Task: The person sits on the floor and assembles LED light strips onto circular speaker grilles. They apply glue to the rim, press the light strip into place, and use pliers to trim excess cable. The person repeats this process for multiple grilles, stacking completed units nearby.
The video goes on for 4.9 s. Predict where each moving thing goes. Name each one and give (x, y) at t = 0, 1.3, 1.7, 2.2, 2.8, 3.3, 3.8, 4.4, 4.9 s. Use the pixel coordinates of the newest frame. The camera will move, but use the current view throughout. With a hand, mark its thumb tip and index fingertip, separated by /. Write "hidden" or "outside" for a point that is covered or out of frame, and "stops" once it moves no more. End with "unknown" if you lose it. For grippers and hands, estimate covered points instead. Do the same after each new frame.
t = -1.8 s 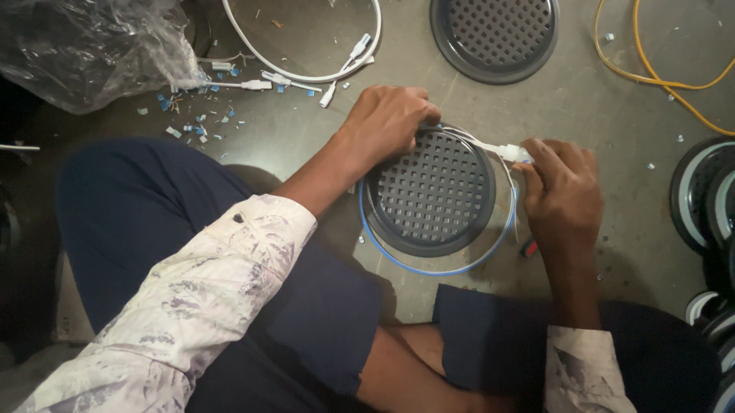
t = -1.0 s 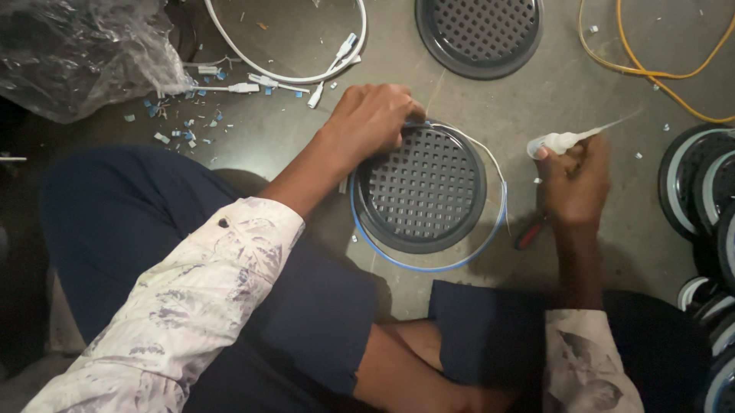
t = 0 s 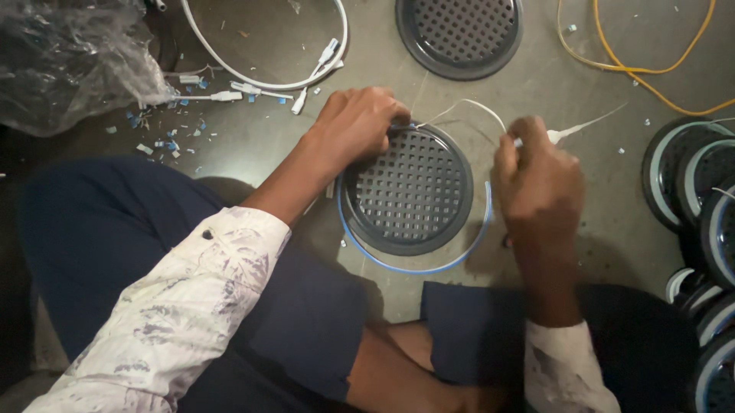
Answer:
black round speaker grille: (407, 189) (409, 189) (411, 186) (410, 186) (411, 174) stops
blue LED strip with white lead: (363, 250) (383, 236) (390, 236) (390, 238) (383, 223) (378, 226) (379, 222) (380, 227) (377, 229)
white glue bottle with long nozzle: (551, 137) (551, 137) (551, 137) (551, 137) (551, 137) (551, 137) (551, 137) (544, 136) (499, 126)
left hand: (380, 134)/(403, 121) (381, 134)/(407, 117) (374, 144)/(409, 115) (375, 154)/(411, 114) (403, 135)/(419, 102) (374, 131)/(396, 110) stops
right hand: (504, 140)/(509, 137) (496, 143)/(502, 128) (473, 186)/(487, 181) (467, 193)/(483, 195) (462, 186)/(475, 202) (464, 203)/(478, 174) (514, 183)/(528, 172) (534, 142)/(545, 126) (503, 141)/(511, 117)

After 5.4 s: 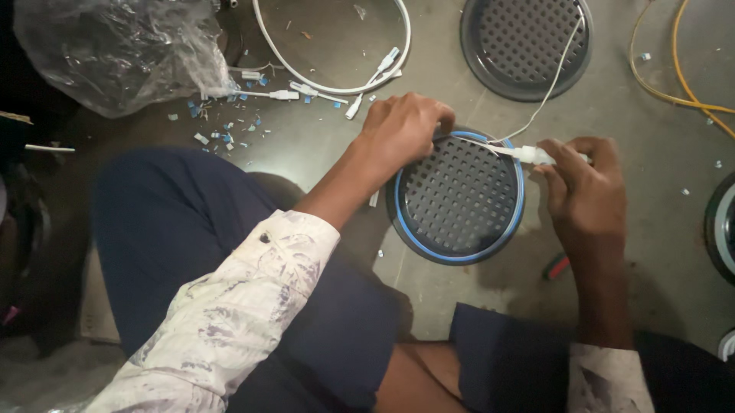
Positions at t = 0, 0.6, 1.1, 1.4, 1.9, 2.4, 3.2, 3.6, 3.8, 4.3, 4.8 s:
blue LED strip with white lead: (415, 240) (416, 240) (417, 235) (409, 237) (400, 222) (404, 222) (405, 224) (405, 223) (402, 221) (405, 212) (393, 191)
white glue bottle with long nozzle: (537, 156) (535, 151) (563, 185) (541, 196) (553, 201) (568, 185) (535, 161) (537, 161) (563, 175) (546, 193) (569, 197)
left hand: (424, 137)/(444, 128) (425, 140)/(443, 128) (420, 156)/(447, 122) (422, 156)/(449, 127) (434, 144)/(467, 120) (427, 138)/(456, 123) (431, 135)/(450, 123) (431, 139)/(449, 123) (431, 144)/(449, 121) (431, 145)/(440, 127) (432, 140)/(456, 127)
right hand: (542, 170)/(547, 144) (548, 166)/(547, 145) (554, 192)/(565, 187) (533, 198)/(540, 199) (552, 213)/(550, 207) (559, 191)/(570, 171) (542, 168)/(545, 150) (547, 168)/(549, 152) (561, 180)/(572, 163) (544, 201)/(562, 195) (567, 204)/(576, 193)

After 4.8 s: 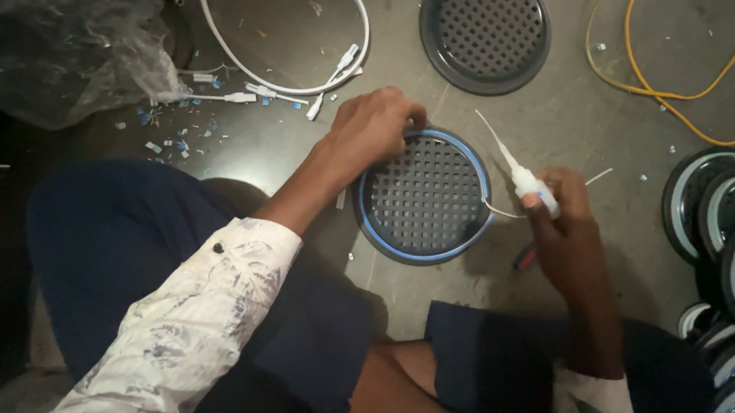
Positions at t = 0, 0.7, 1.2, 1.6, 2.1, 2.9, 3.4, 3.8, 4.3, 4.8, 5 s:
black round speaker grille: (423, 196) (426, 197) (425, 198) (426, 197) (428, 196) (428, 190) (432, 187) (441, 190) (433, 194) stops
blue LED strip with white lead: (362, 192) (366, 196) (364, 198) (365, 196) (366, 193) (367, 188) (371, 182) (379, 183) (389, 154) (414, 137) (418, 137)
white glue bottle with long nozzle: (532, 189) (510, 169) (503, 166) (543, 163) (534, 157) stops
left hand: (397, 138)/(421, 124) (401, 140)/(421, 126) (399, 140)/(419, 126) (401, 139)/(421, 125) (395, 140)/(424, 123) (399, 138)/(423, 120) (394, 143)/(426, 122) (413, 143)/(441, 121) (432, 148)/(448, 117) (410, 138)/(407, 125) (417, 141)/(415, 125)
right hand: (531, 197)/(539, 185) (515, 176)/(515, 159) (513, 171)/(512, 158) (542, 172)/(554, 155) (526, 164)/(543, 148) (380, 236)/(375, 211) (383, 254)/(371, 213) (399, 247)/(376, 206) (366, 222)/(365, 191) (407, 228)/(456, 172) (410, 234)/(461, 176)

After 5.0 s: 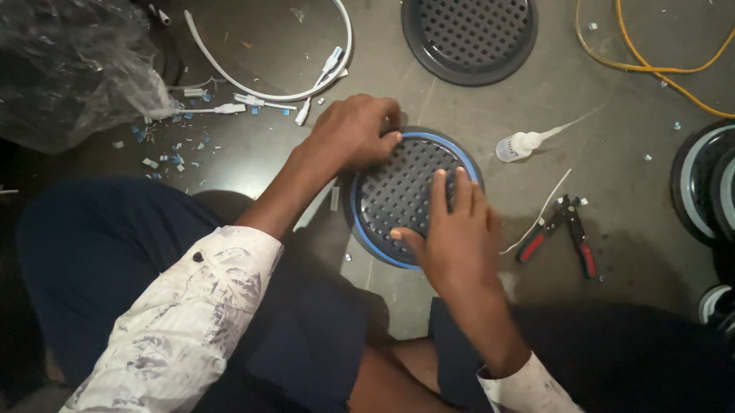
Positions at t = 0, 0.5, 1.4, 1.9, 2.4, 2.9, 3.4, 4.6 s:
white glue bottle with long nozzle: (518, 146) (518, 146) (518, 146) (518, 146) (517, 146) (529, 162) (526, 177) (532, 172)
left hand: (397, 140)/(395, 124) (392, 144)/(418, 130) (395, 166)/(380, 126) (403, 143)/(394, 118) (392, 140)/(421, 128) (394, 143)/(428, 132) (393, 144)/(427, 129) (392, 151)/(425, 129)
right hand: (396, 233)/(443, 172) (418, 215)/(451, 168) (487, 188)/(512, 208) (505, 184)/(529, 177) (509, 151)/(510, 136) (518, 173)/(534, 148) (513, 183)/(527, 161) (516, 178)/(530, 161)

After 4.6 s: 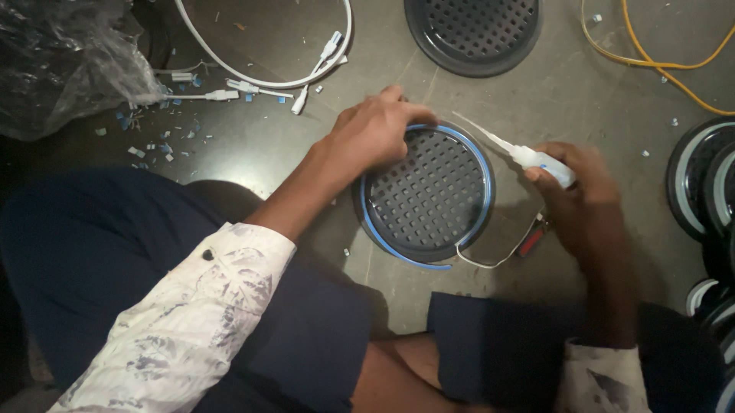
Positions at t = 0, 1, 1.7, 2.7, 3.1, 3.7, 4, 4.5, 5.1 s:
blue LED strip with white lead: (410, 127) (414, 121) (416, 122) (417, 122) (422, 120) (442, 129) stops
white glue bottle with long nozzle: (544, 166) (527, 167) (524, 167) (547, 163) (502, 161) (519, 174) (513, 170) (511, 164) (518, 163)
left hand: (398, 143)/(433, 120) (406, 120)/(413, 106) (399, 135)/(426, 116) (398, 136)/(424, 112) (385, 136)/(372, 117) (389, 129)/(417, 110) (391, 131)/(418, 113) (391, 132)/(418, 113) (369, 124)/(356, 110)
right hand: (527, 173)/(541, 155) (517, 177)/(523, 165) (514, 174)/(523, 154) (533, 164)/(544, 153) (497, 165)/(506, 151) (507, 171)/(518, 155) (505, 172)/(515, 155) (507, 167)/(514, 149) (512, 166)/(519, 154)

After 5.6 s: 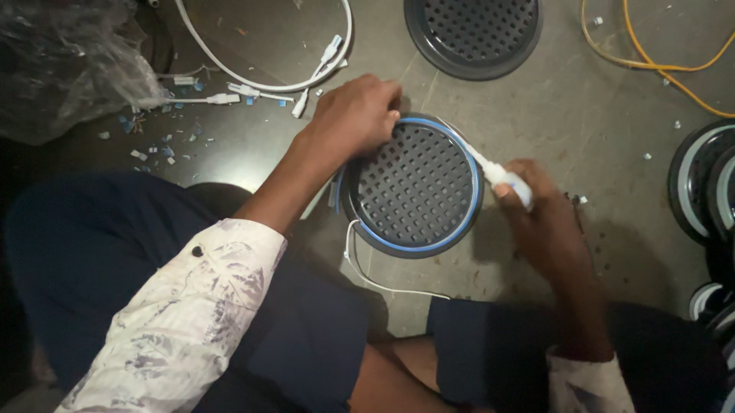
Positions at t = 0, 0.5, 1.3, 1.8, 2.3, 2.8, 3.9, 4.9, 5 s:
blue LED strip with white lead: (463, 146) (473, 149) (471, 148) (471, 149) (473, 187) (473, 188) (469, 186) (477, 194) (475, 190)
white glue bottle with long nozzle: (509, 184) (526, 177) (524, 171) (502, 172) (515, 182) (528, 183) (513, 179) (554, 161) (551, 156)
left hand: (395, 114)/(397, 105) (402, 131)/(433, 115) (397, 130)/(432, 114) (385, 131)/(373, 120) (402, 127)/(414, 113) (394, 124)/(422, 115) (386, 127)/(419, 115) (395, 122)/(394, 105) (393, 124)/(388, 105)
right hand: (499, 186)/(503, 178) (517, 180)/(524, 163) (515, 175)/(526, 159) (500, 176)/(508, 166) (509, 189)/(511, 181) (512, 183)/(519, 170) (498, 179)/(511, 162) (548, 165)/(568, 149) (546, 166)/(568, 148)

